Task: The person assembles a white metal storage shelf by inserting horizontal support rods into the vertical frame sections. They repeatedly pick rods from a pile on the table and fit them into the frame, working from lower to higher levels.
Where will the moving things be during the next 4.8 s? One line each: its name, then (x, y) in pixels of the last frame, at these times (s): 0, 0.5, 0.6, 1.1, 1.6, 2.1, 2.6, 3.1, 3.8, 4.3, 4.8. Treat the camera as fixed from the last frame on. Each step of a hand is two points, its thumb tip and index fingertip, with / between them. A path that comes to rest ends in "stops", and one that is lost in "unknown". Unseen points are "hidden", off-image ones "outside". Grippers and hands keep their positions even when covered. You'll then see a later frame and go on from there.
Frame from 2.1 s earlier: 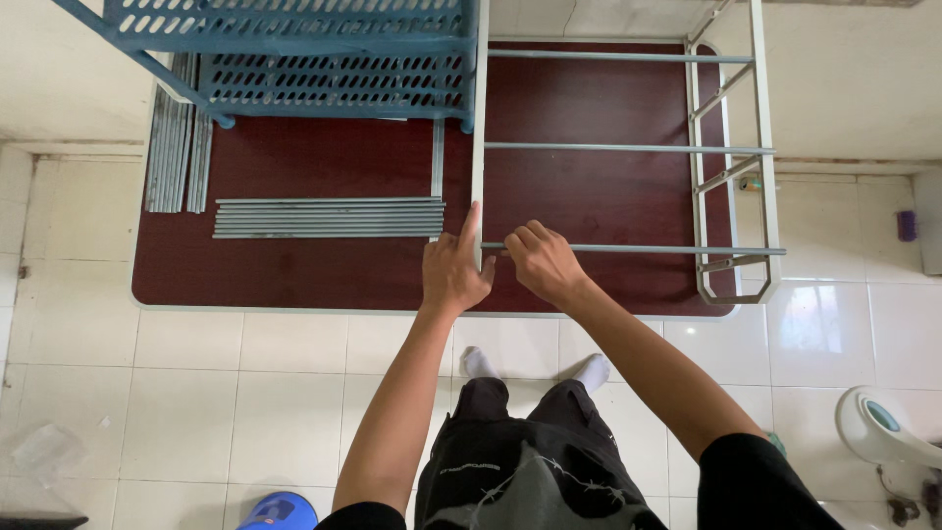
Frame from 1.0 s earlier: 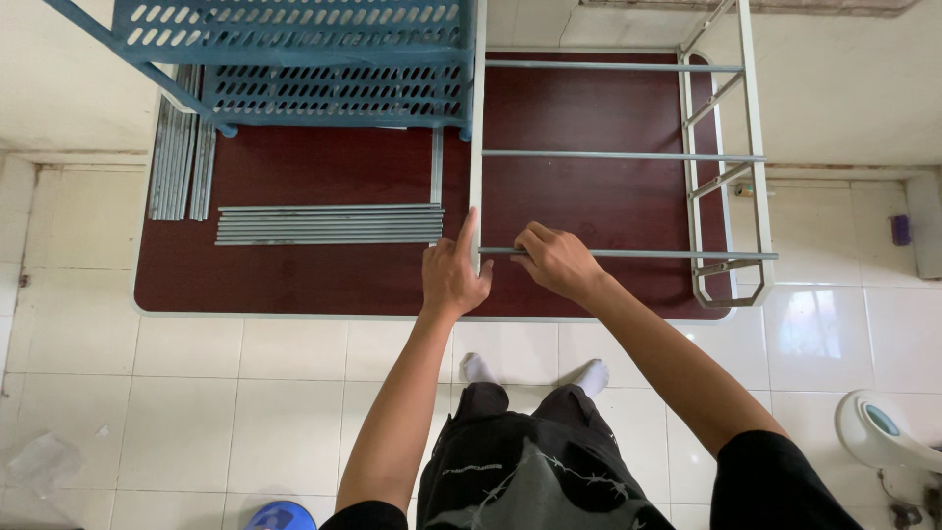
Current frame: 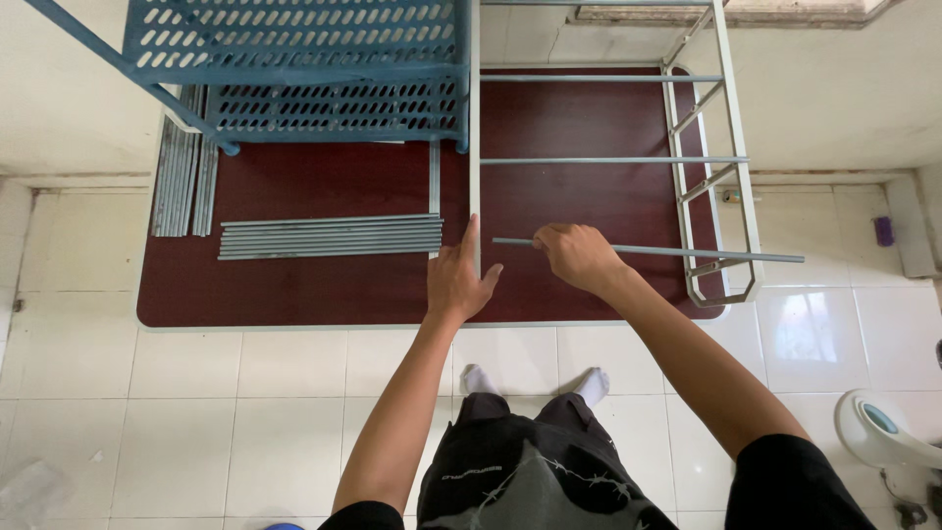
gray metal rod: (648, 250) (660, 248) (651, 240) (578, 166) (414, 176) (344, 193) stops
left hand: (499, 270)/(472, 216) (519, 252)/(512, 222) (516, 248)/(509, 223) (432, 195)/(414, 180) (403, 186)/(402, 177) (334, 201)/(340, 192) (339, 212)/(348, 201) (343, 207)/(344, 195) (404, 156)/(409, 147) (501, 179)/(476, 123) (483, 181)/(473, 139)
right hand: (549, 244)/(544, 244) (531, 245)/(528, 244) (524, 244)/(530, 237) (602, 176)/(602, 168) (466, 173)/(469, 166) (434, 190)/(425, 185) (436, 201)/(426, 194) (437, 204)/(425, 193) (452, 131)/(440, 116) (510, 172)/(504, 154) (500, 172)/(496, 161)

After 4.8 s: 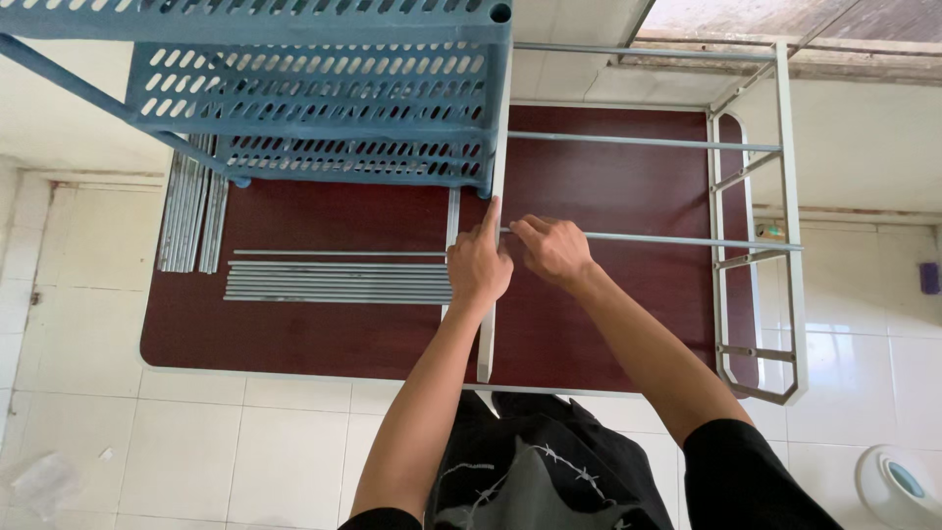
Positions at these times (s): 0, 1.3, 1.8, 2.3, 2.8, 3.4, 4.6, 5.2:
gray metal rod: (652, 238) (651, 240) (652, 238) (652, 233) (681, 241) (660, 222) (347, 246) (361, 250)
left hand: (501, 245)/(493, 199) (501, 243)/(494, 197) (504, 241)/(494, 199) (501, 238)/(492, 194) (500, 242)/(491, 198) (518, 227)/(514, 198) (330, 251)/(334, 240) (338, 256)/(345, 243)
right hand: (520, 239)/(516, 228) (526, 230)/(522, 230) (525, 236)/(531, 228) (531, 231)/(531, 229) (554, 225)/(557, 228) (538, 216)/(534, 212) (390, 246)/(387, 239) (401, 256)/(400, 239)

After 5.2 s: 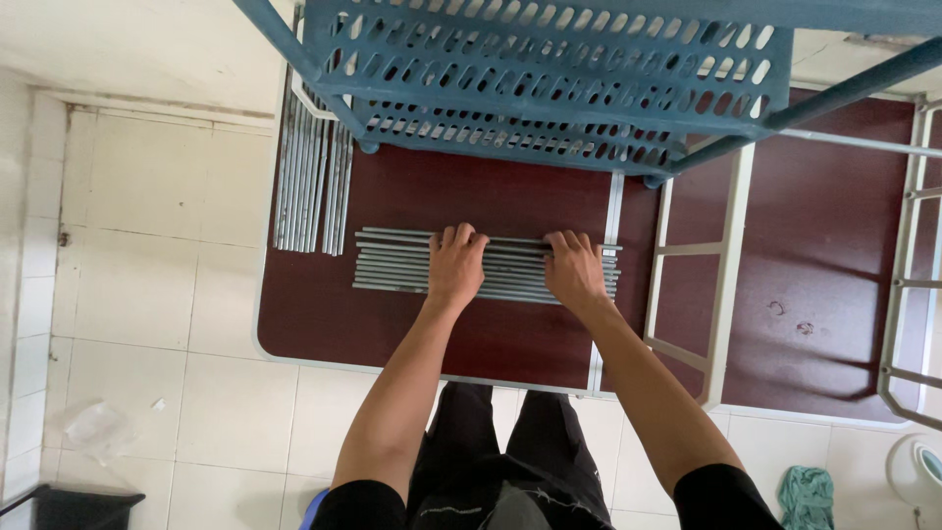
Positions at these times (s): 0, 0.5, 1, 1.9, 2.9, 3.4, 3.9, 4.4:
gray metal rod: (890, 146) (890, 146) (890, 146) (890, 146) (882, 189) stops
left hand: (474, 252)/(482, 237) (482, 256)/(483, 241) (565, 250)/(571, 235) (722, 225)/(705, 180) (725, 184)/(712, 148) (729, 186)/(733, 142) stops
right hand: (550, 259)/(547, 238) (554, 259)/(548, 244) (605, 256)/(598, 244) (809, 216)/(823, 168) (747, 181)/(754, 162) (741, 174)/(739, 170) (750, 177)/(759, 173) (747, 176)/(750, 173)

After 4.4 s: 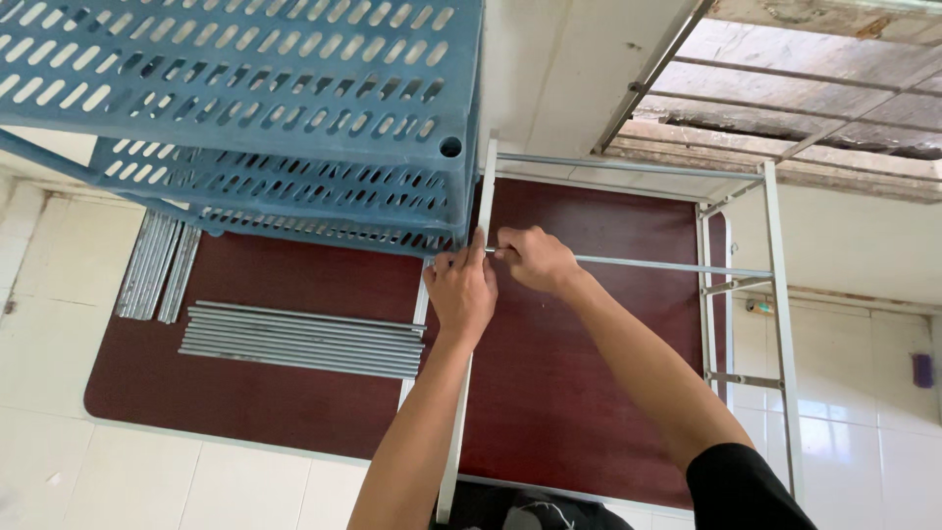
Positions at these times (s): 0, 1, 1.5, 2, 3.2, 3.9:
gray metal rod: (630, 262) (628, 260) (626, 259) (626, 262) (620, 258) (576, 253)
left hand: (485, 262)/(478, 229) (485, 264)/(479, 231) (484, 262)/(478, 231) (483, 265)/(477, 232) (488, 265)/(475, 232) (644, 269)/(647, 234)
right hand: (506, 255)/(509, 252) (509, 252)/(502, 251) (511, 255)/(507, 252) (497, 250)/(509, 249) (504, 258)/(500, 238) (694, 270)/(712, 223)

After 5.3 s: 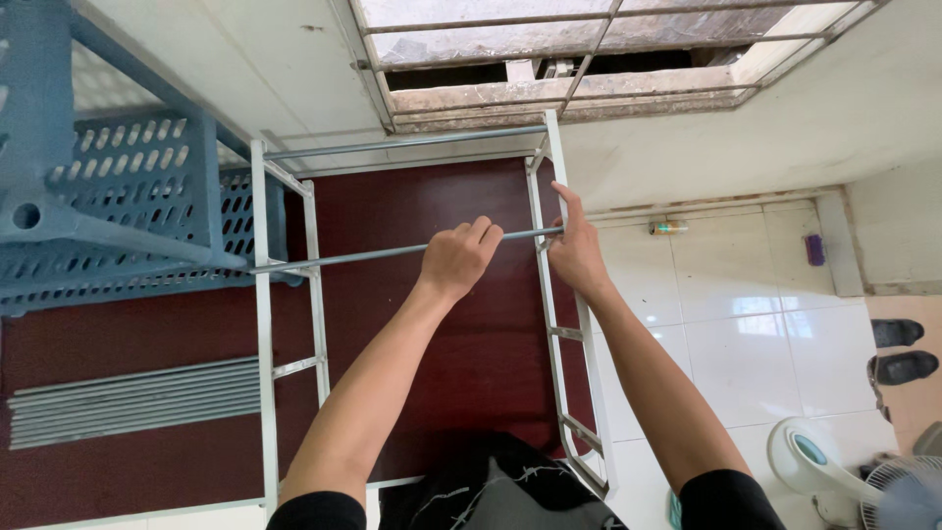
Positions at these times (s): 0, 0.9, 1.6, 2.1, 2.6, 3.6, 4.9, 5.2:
gray metal rod: (406, 250) (404, 250) (409, 251) (405, 252) (404, 248) (399, 248) (310, 296) (229, 337)
left hand: (490, 239)/(487, 239) (489, 241)/(494, 236) (495, 239)/(498, 229) (502, 243)/(490, 242) (493, 235)/(489, 235) (500, 240)/(483, 241) (426, 279)/(413, 275) (334, 325)/(324, 319)
right hand: (561, 237)/(557, 184) (562, 237)/(559, 185) (563, 235)/(557, 183) (560, 235)/(555, 184) (559, 234)/(556, 181) (562, 234)/(556, 181) (453, 274)/(446, 255) (393, 314)/(393, 304)

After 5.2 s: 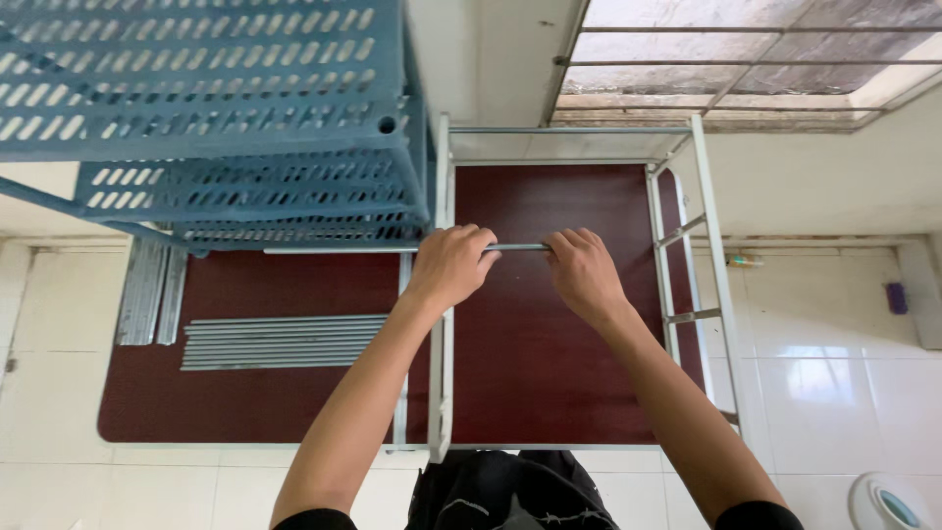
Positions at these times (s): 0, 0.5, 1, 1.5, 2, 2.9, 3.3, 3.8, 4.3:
gray metal rod: (417, 249) (363, 289) (305, 336) (238, 343) (275, 359) (267, 391) stops
left hand: (498, 253)/(487, 249) (435, 287)/(428, 280) (368, 329)/(365, 322) (274, 341)/(275, 333) (300, 362)/(301, 356) (315, 368)/(316, 356) (362, 352)/(362, 343) (464, 342)/(459, 335) (506, 270)/(504, 268)
right hand: (545, 251)/(546, 242) (499, 282)/(504, 276) (449, 320)/(444, 312) (366, 335)/(361, 325) (377, 359)/(375, 354) (352, 371)/(351, 362) (376, 378)/(368, 367) (500, 357)/(496, 350) (537, 290)/(535, 280)

